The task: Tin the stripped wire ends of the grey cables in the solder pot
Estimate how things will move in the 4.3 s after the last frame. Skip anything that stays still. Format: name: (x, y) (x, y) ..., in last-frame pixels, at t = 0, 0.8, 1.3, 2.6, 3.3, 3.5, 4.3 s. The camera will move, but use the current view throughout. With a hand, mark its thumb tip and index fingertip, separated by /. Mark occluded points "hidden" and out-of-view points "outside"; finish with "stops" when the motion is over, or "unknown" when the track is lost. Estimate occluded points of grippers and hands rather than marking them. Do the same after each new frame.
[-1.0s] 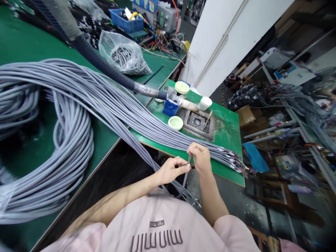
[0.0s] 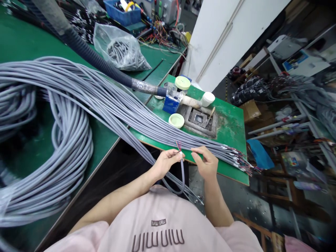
grey cable with stripped wire ends: (183, 175) (184, 178) (183, 171) (204, 124) (210, 120) (219, 120) (216, 122)
left hand: (185, 154)/(183, 156) (190, 164)/(189, 165) (184, 150)/(183, 151) (163, 136)/(163, 134) stops
right hand: (193, 153)/(189, 151) (184, 149)/(184, 153) (189, 152)/(186, 149) (186, 113)/(183, 113) (195, 111)/(191, 111) (207, 112)/(203, 111) (208, 114)/(205, 113)

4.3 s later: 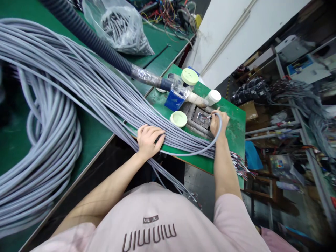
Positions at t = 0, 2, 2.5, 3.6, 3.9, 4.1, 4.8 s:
grey cable with stripped wire ends: (220, 125) (197, 193) (200, 197) hidden hidden hidden hidden
grey cable with stripped wire ends: hidden hidden hidden (207, 168) (204, 187) (191, 178) (189, 174)
left hand: (164, 135)/(164, 133) (196, 164)/(187, 173) (202, 169)/(197, 176) (184, 162)/(182, 161) (189, 169)/(191, 162) (192, 167)/(192, 166) (187, 160)/(180, 157)
right hand: (213, 115)/(210, 114) (191, 182)/(192, 178) (194, 187)/(196, 184) (234, 173)/(228, 162) (209, 176)/(200, 170) (187, 178)/(179, 173) (187, 175)/(178, 174)

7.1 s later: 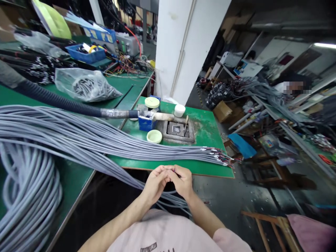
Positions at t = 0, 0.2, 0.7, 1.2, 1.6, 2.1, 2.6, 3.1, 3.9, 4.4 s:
grey cable with stripped wire ends: (174, 179) (174, 181) (172, 186) (186, 167) (178, 154) (177, 153) (184, 146) (187, 146) (189, 148) (184, 163)
left hand: (170, 170)/(169, 170) (169, 169)/(168, 170) (163, 168)/(163, 169) (145, 155)/(145, 156) (149, 158)/(149, 159) (148, 159)/(150, 160) (149, 159)/(150, 159) (150, 155)/(149, 158) stops
right hand: (169, 171)/(163, 172) (172, 170)/(166, 167) (168, 168)/(173, 177) (176, 140)/(182, 146) (159, 131)/(163, 135) (156, 134)/(157, 136) (171, 126)/(174, 130) (179, 127)/(180, 129) (179, 128)/(182, 132) (173, 141)/(177, 146)

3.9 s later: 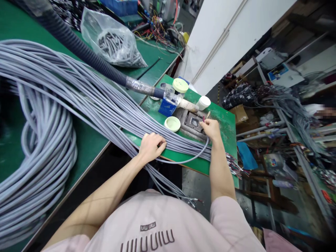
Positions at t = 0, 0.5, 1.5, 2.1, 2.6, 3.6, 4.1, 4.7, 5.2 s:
grey cable with stripped wire ends: (205, 147) (202, 163) (188, 173) (188, 181) (186, 188) (181, 183) (179, 183) (176, 187) (178, 185)
left hand: (166, 142)/(164, 145) (166, 143)/(164, 145) (184, 157)/(182, 164) (189, 168)/(189, 169) (188, 174)/(189, 177) (183, 173)/(184, 171) (178, 167)/(180, 168) (175, 170)/(179, 170) (177, 170)/(179, 169)
right hand: (201, 123)/(203, 128) (197, 136)/(199, 143) (185, 173)/(179, 175) (196, 161)/(193, 162) (188, 158)/(185, 160) (199, 149)/(194, 154) (183, 158)/(182, 161) (179, 157)/(177, 156) (181, 156)/(181, 159)

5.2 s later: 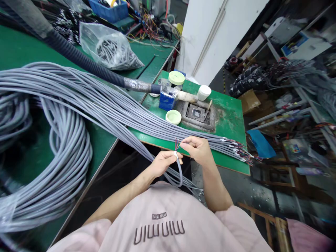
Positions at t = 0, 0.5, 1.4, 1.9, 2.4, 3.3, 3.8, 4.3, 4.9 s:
grey cable with stripped wire ends: (180, 171) (184, 167) (185, 165) (184, 163) (180, 163) (203, 114) (196, 114) (213, 108) (216, 110)
left hand: (177, 157)/(182, 158) (181, 155)/(184, 155) (181, 154)/(183, 153) (179, 151)/(180, 149) (171, 140)/(176, 143) (162, 138)/(163, 134) stops
right hand: (181, 144)/(181, 147) (197, 136)/(195, 138) (179, 143)/(180, 145) (184, 143)/(182, 145) (175, 156)/(170, 150) (189, 105)/(186, 106) (180, 105)/(178, 106) (202, 100)/(198, 101) (208, 102)/(206, 103)

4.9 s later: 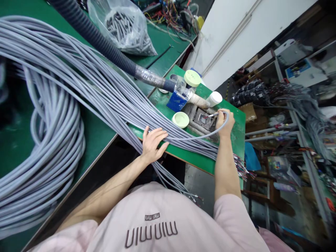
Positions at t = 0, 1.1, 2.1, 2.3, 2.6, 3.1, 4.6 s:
grey cable with stripped wire ends: (226, 122) (183, 179) (182, 190) (180, 187) (178, 186) (177, 186) (182, 182)
left hand: (167, 143)/(168, 136) (181, 158)/(181, 171) (187, 168)/(185, 173) (179, 161)/(174, 157) (179, 160)/(174, 156) (178, 156)/(172, 155) (175, 155)/(170, 157)
right hand: (221, 112)/(217, 112) (186, 183)/(177, 182) (181, 177)/(170, 185) (177, 174)/(170, 181) (176, 173)/(169, 180) (174, 171)/(168, 178) (176, 154)/(176, 158)

